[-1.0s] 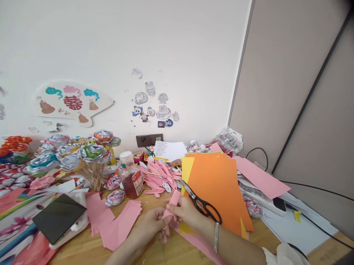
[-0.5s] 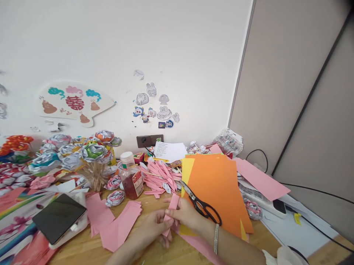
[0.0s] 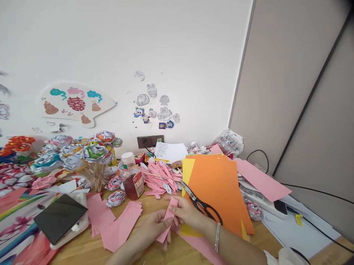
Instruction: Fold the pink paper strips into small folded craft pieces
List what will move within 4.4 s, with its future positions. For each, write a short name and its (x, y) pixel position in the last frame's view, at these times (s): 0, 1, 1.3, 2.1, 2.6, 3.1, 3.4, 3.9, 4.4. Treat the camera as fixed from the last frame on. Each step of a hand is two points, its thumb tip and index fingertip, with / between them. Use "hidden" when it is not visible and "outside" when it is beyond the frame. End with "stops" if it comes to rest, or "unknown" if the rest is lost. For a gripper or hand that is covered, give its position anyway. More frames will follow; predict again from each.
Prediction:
pink paper strip: (168, 219) (164, 223) (164, 225) (160, 228) (165, 217) (165, 211) (164, 229) (171, 226) (169, 223)
right hand: (168, 207)/(164, 199) (170, 205)/(166, 202) (169, 207)/(172, 211) (165, 210)/(169, 213) (170, 205)/(172, 203) (175, 197)/(176, 197) (170, 206)/(171, 211) (170, 202)/(167, 203) (170, 205)/(167, 201)

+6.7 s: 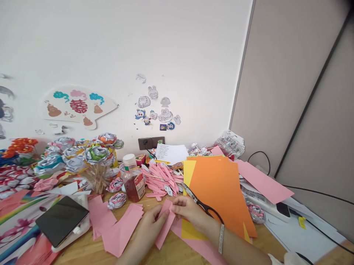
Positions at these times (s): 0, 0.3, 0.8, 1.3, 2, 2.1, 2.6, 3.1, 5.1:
pink paper strip: (165, 225) (165, 226) (165, 228) (165, 231) (165, 231) (165, 238) (174, 230) (169, 208) (170, 198)
left hand: (169, 210)/(168, 219) (169, 210)/(170, 219) (170, 210)/(170, 220) (169, 215)/(167, 225) (168, 212)/(166, 220) (168, 211)/(167, 220) (167, 212)/(163, 223) (164, 203)/(164, 210) (171, 207)/(166, 216)
right hand: (171, 209)/(174, 211) (171, 209)/(174, 211) (171, 209)/(175, 210) (171, 206)/(176, 214) (171, 212)/(181, 217) (170, 215)/(180, 220) (172, 210)/(174, 216) (168, 220)/(163, 223) (171, 210)/(173, 210)

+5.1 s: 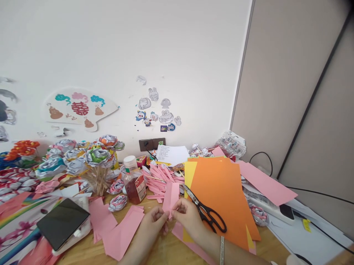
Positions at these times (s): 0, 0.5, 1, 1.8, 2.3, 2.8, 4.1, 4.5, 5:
pink paper strip: (171, 200) (172, 201) (172, 201) (172, 201) (176, 209) (172, 217) (167, 221) (168, 220) (167, 224)
left hand: (172, 209)/(167, 218) (175, 211)/(169, 225) (174, 213)/(169, 224) (175, 212)/(170, 226) (178, 220)/(172, 232) (176, 215)/(179, 222) (172, 210)/(173, 218) (170, 213)/(171, 219) (170, 212)/(174, 215)
right hand: (172, 213)/(174, 212) (173, 214)/(174, 206) (170, 211)/(173, 202) (175, 201)/(174, 203) (187, 190)/(183, 207) (182, 195)/(180, 215) (175, 203)/(179, 217) (173, 208)/(177, 214) (174, 209)/(179, 216)

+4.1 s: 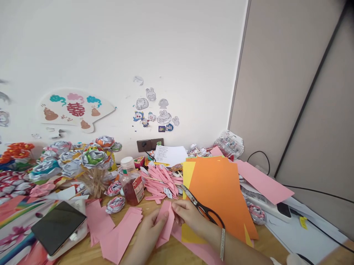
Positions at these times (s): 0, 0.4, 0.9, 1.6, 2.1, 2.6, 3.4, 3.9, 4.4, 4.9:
pink paper strip: (165, 222) (166, 221) (165, 226) (165, 225) (165, 227) (171, 237) (175, 240) stops
left hand: (170, 211)/(171, 219) (168, 214)/(170, 221) (169, 214)/(172, 216) (169, 215)/(171, 221) (168, 212)/(168, 220) (171, 212)/(171, 223) (173, 215)/(171, 227) stops
right hand: (173, 204)/(177, 218) (171, 209)/(175, 215) (172, 210)/(177, 217) (172, 208)/(179, 218) (171, 214)/(179, 220) (177, 218)/(184, 219) (176, 222)/(186, 220) (177, 223)/(186, 220) (174, 225)/(184, 222) (172, 223)/(182, 223)

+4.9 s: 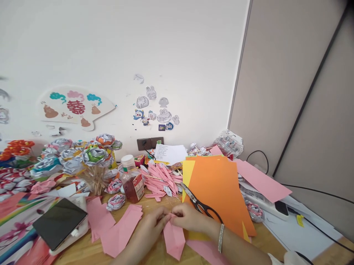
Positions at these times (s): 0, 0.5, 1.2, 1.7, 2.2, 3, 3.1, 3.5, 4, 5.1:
pink paper strip: (174, 237) (173, 241) (175, 228) (170, 210) (168, 207) (170, 210) (169, 211) (169, 213) stops
left hand: (172, 214)/(171, 223) (171, 214)/(168, 223) (168, 210)/(166, 221) (164, 204)/(164, 206) (162, 204)/(162, 201) (165, 204)/(164, 211) (165, 205)/(163, 212) (166, 205)/(164, 214) (169, 211)/(169, 214) (167, 209)/(163, 216)
right hand: (172, 220)/(181, 220) (171, 225)/(178, 225) (170, 212)/(177, 219) (173, 203)/(173, 209) (175, 200)/(172, 200) (177, 199)/(172, 202) (176, 201)/(173, 206) (174, 205)/(172, 207) (170, 211)/(170, 212) (173, 207)/(172, 208)

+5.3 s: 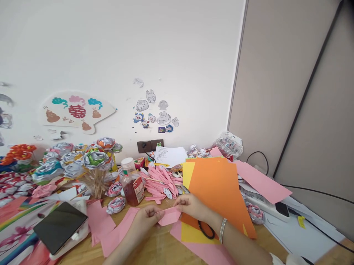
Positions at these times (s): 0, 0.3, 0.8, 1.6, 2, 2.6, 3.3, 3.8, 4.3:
pink paper strip: (169, 216) (169, 218) (171, 223) (171, 222) (171, 222) (165, 204) (167, 208) (168, 207) (170, 207)
left hand: (166, 211)/(163, 218) (168, 211)/(163, 220) (170, 214)/(164, 226) (168, 214)/(166, 226) (170, 217)/(168, 229) (170, 205)/(167, 210) (168, 205)/(167, 211) (167, 205)/(168, 205) (166, 208)/(169, 204)
right hand: (174, 208)/(173, 209) (173, 211)/(172, 214) (172, 215)/(172, 217) (175, 208)/(171, 208) (174, 209)/(172, 207) (168, 210)/(169, 215) (173, 203)/(172, 204) stops

